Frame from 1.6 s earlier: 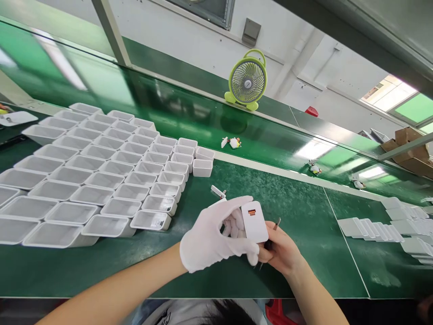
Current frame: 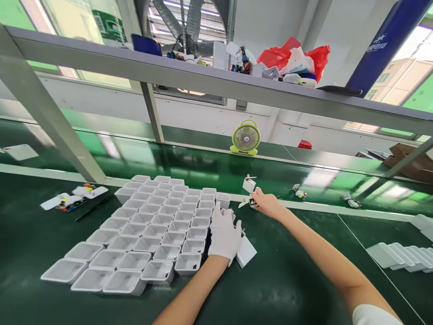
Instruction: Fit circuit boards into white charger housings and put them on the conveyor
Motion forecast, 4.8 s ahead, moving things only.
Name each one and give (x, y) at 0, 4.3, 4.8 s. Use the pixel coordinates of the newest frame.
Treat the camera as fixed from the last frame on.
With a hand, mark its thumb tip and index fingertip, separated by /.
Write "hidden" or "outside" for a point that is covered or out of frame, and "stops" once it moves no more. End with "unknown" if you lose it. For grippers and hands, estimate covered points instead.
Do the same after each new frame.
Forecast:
white charger housing: (227, 215) hidden (265, 256)
circuit board with plug cap: (252, 201) (289, 262) (287, 259)
right hand: (255, 208)/(252, 199) (294, 283)/(298, 268) (295, 278)/(299, 268)

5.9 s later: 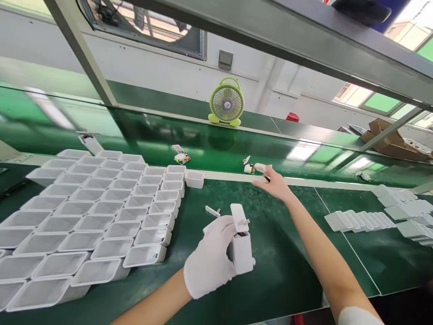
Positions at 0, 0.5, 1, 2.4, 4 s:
metal tweezers: (265, 177) (253, 175) (285, 218) (311, 255) (257, 198)
white charger housing: (242, 252) (226, 227) (224, 235) (221, 226) (191, 162)
circuit board with plug cap: (250, 168) (248, 176) (249, 201) stops
left hand: (248, 254)/(248, 228) (245, 238)/(233, 223) (249, 234)/(226, 232) (248, 235)/(229, 231) (217, 185)/(209, 177)
right hand: (251, 183)/(255, 172) (243, 180)/(248, 167) (300, 190)/(274, 199) (281, 240)/(279, 240) (255, 207)/(256, 200)

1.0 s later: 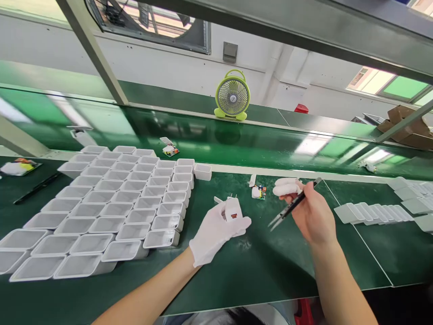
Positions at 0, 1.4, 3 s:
metal tweezers: (292, 206) (319, 239) (265, 190)
white charger housing: (233, 215) (231, 207) (200, 153)
left hand: (256, 220)/(235, 219) (256, 222)/(237, 219) (224, 177)/(217, 170)
right hand: (309, 178)/(281, 188) (289, 226)/(287, 224) (262, 199)/(263, 192)

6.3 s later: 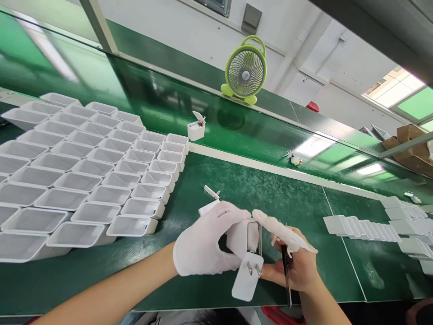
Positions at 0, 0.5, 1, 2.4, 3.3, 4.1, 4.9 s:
metal tweezers: (286, 269) (287, 275) (308, 224) (301, 281) (264, 170) hidden (265, 229)
white charger housing: (242, 237) (278, 256) (247, 221) (208, 234) (244, 180) (266, 149) (266, 149)
circuit board with plug cap: (253, 237) (248, 259) hidden hidden hidden hidden hidden
white charger with plug cap: (209, 209) (209, 209) (209, 209) (209, 209) (209, 209) hidden (262, 263)
left hand: (247, 254)/(252, 218) (248, 238)/(253, 239) (248, 227)/(231, 219) (243, 222)/(231, 221) (226, 197)/(219, 168) (198, 178)/(201, 167) (246, 239)/(250, 226)
right hand: (251, 260)/(261, 230) (251, 279)/(256, 251) (318, 214)/(287, 213) (256, 246)/(243, 256) (247, 176)/(251, 171) unknown

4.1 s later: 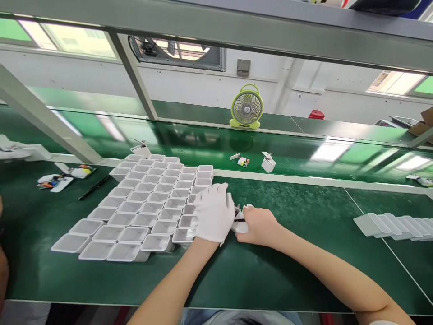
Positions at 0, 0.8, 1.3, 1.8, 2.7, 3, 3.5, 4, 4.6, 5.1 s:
metal tweezers: hidden (284, 225) (286, 224) (284, 217) (304, 222) (280, 233) (300, 210) (301, 234) (285, 238) (285, 245)
white charger with plug cap: hidden (279, 238) (274, 225) (261, 215) (283, 206) (262, 215) (252, 207) (251, 208) (246, 208) (242, 211)
left hand: (225, 194)/(226, 186) (271, 235)/(271, 221) (271, 232)/(267, 213) (263, 219)/(259, 213) (270, 234)/(252, 201) (274, 237)/(267, 207) (269, 223)/(256, 219) (268, 224)/(256, 225) (265, 223)/(257, 224) (265, 226)/(254, 223)

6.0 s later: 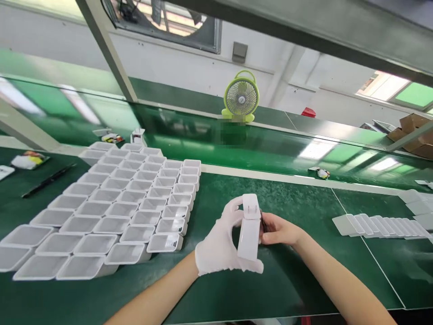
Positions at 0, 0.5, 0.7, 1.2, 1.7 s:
metal tweezers: (264, 226) (267, 160) (262, 165) (309, 171) (289, 181)
white charger with plug cap: (249, 235) (280, 159) (285, 165) (263, 162) (263, 162)
white charger housing: (184, 190) (199, 195) (206, 197) (221, 203) (240, 213)
circuit board with plug cap: (322, 173) (322, 173) (322, 173) (309, 174) (294, 178)
right hand: (264, 240)/(249, 232) (253, 164)/(256, 161) (260, 167)/(264, 163) (304, 174)/(307, 170) (291, 186)/(291, 177)

